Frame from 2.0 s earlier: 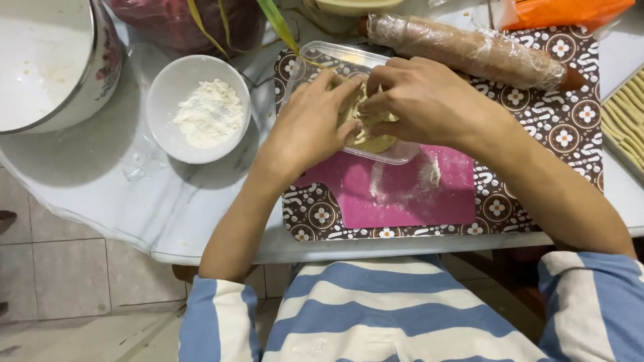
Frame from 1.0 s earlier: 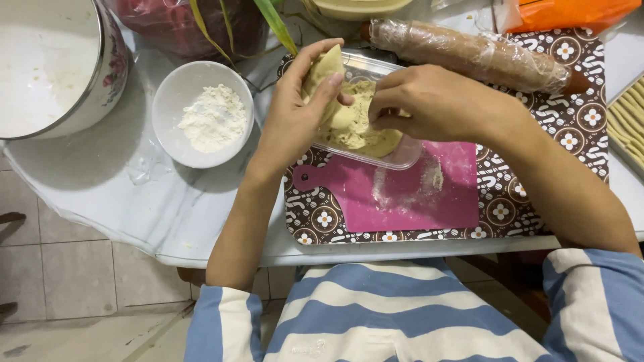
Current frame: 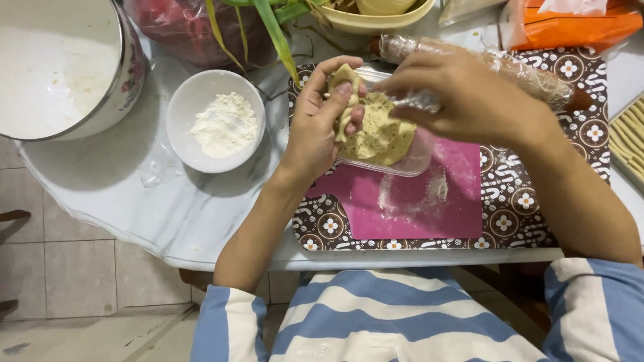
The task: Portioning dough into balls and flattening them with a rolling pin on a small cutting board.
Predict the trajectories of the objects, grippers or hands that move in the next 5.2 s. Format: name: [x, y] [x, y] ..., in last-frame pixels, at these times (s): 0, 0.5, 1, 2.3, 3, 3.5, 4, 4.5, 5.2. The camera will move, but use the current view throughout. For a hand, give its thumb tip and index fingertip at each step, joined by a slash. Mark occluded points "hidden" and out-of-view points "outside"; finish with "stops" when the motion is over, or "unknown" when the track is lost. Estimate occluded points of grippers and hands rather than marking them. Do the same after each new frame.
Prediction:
pale yellow dough ball: [343, 93] [334, 87] [325, 82] [302, 95] [310, 93] [302, 101] [317, 101] [318, 99] [337, 100]
left hand: [353, 86]/[358, 64] [317, 68]/[328, 112] [334, 87]/[313, 35] [292, 65]/[300, 42] [325, 70]/[328, 70] [316, 69]/[325, 112] [330, 70]/[337, 99] [289, 58]/[335, 54] [371, 116]/[360, 75]
right hand: [393, 114]/[375, 94] [372, 150]/[351, 115] [368, 143]/[357, 124] [328, 119]/[327, 121] [339, 84]/[354, 58] [358, 142]/[361, 131] [366, 130]/[369, 121] [363, 115]/[367, 115] [367, 88]/[367, 92]

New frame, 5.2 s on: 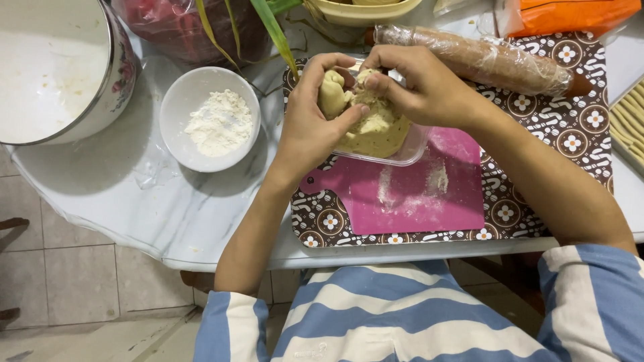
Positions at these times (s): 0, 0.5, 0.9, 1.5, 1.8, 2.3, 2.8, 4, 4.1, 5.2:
pale yellow dough ball: [332, 94] [337, 98] [326, 90] [307, 90] [301, 94] [330, 102] [337, 111] [340, 116] [340, 116] [330, 100]
left hand: [367, 109]/[355, 66] [359, 110]/[358, 75] [354, 82]/[350, 63] [328, 66]/[322, 68] [318, 65]/[318, 97] [369, 108]/[353, 81] [355, 107]/[350, 112] [363, 122]/[345, 121] [361, 120]/[343, 120] [358, 94]/[350, 41]
right hand: [363, 80]/[363, 85] [369, 62]/[369, 72] [372, 65]/[365, 66] [366, 105]/[353, 81] [368, 113]/[359, 103] [371, 99]/[380, 102] [376, 86]/[381, 83] [380, 113]/[368, 95] [380, 107]/[374, 91] [345, 106]/[347, 90]

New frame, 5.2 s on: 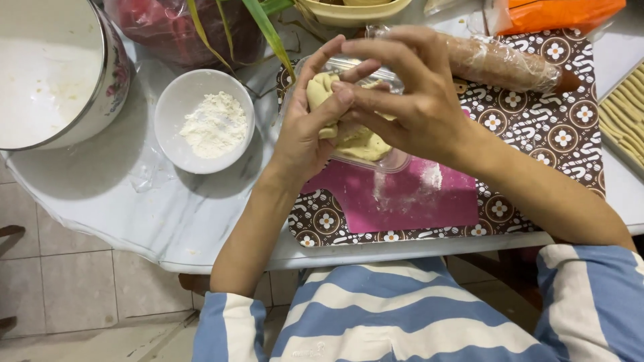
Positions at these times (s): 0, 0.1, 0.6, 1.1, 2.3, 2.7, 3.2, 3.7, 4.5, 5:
clear plastic container of dough: [348, 115] [348, 115] [351, 114] [267, 206] [219, 219] stops
pale yellow dough ball: [322, 99] [321, 99] [247, 191] [324, 335] hidden hidden [359, 128] [408, 109] [398, 123] [358, 142]
left hand: [349, 92]/[341, 40] [353, 98]/[348, 53] [260, 226]/[268, 210] outside/[360, 301] [345, 81]/[387, 58] [352, 92]/[400, 76] [332, 83]/[365, 122] [399, 158]/[415, 86] [341, 90]/[384, 72] [340, 89]/[358, 130]
right hand: [337, 104]/[339, 88] [346, 119]/[336, 74] [391, 100]/[400, 99] [302, 172]/[303, 174] [398, 112]/[384, 102] [394, 112]/[396, 133] [425, 149]/[401, 82] [427, 67]/[384, 104] [415, 177]/[378, 105] [427, 97]/[394, 81]

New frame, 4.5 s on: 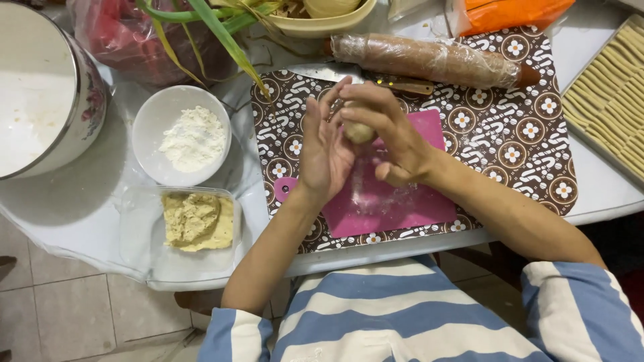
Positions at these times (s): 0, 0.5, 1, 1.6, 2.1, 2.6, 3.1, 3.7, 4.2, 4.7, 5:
pale yellow dough ball: [359, 128] [325, 149] [384, 120] [371, 114] [329, 148] [374, 116] [401, 121] [325, 142] [373, 125] [406, 112] [349, 130]
left hand: [305, 100]/[349, 79] [303, 100]/[325, 137] [349, 158]/[365, 79] [329, 104]/[368, 87] [299, 96]/[326, 135] [338, 154]/[375, 92] [338, 113]/[368, 85] [293, 97]/[327, 131] [347, 156]/[381, 90] [335, 124]/[360, 79] [311, 95]/[356, 88]
right hand: [380, 179]/[340, 112] [387, 101]/[357, 87] [390, 64]/[362, 106] [417, 132]/[364, 98] [396, 102]/[362, 93] [383, 69]/[351, 106] [410, 79]/[393, 116] [388, 111]/[358, 90] [384, 68]/[347, 118] [414, 59]/[403, 109] [395, 156]/[355, 105]

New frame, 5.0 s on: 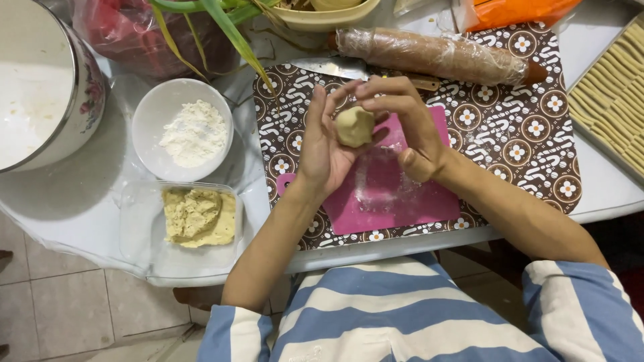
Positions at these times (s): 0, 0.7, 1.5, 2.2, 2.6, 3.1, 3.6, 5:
pale yellow dough ball: [354, 127] [363, 125] [357, 135] [343, 132] [398, 118] [361, 125] [328, 141] [333, 132]
left hand: [315, 90]/[361, 84] [348, 170]/[385, 102] [323, 94]/[363, 90] [316, 145]/[365, 126] [338, 135]/[364, 82] [324, 95]/[370, 89] [299, 99]/[336, 139] [296, 91]/[341, 115]
right hand: [403, 154]/[361, 102] [386, 79]/[334, 116] [408, 163]/[376, 122] [378, 87]/[329, 118] [390, 70]/[383, 111] [423, 157]/[367, 104] [375, 101]/[345, 112] [415, 128]/[370, 96]

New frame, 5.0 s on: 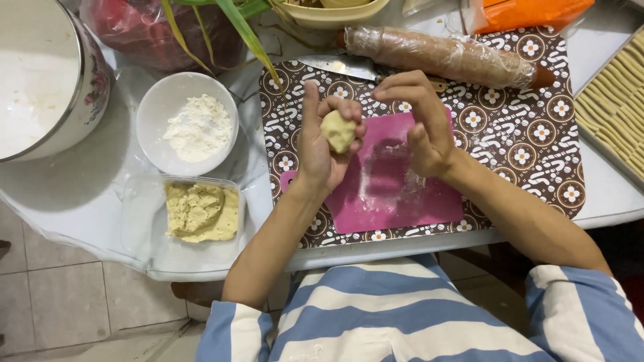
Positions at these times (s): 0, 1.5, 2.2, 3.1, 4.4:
pale yellow dough ball: [338, 131] [343, 122] [394, 110] [343, 129] [411, 117]
left hand: [302, 88]/[347, 114] [314, 85]/[355, 94] [347, 146]/[383, 82] [315, 86]/[358, 104] [359, 103]/[382, 89]
right hand: [422, 128]/[377, 95] [403, 151]/[378, 107] [396, 65]/[373, 103] [410, 124]/[375, 95] [428, 80]/[404, 113]

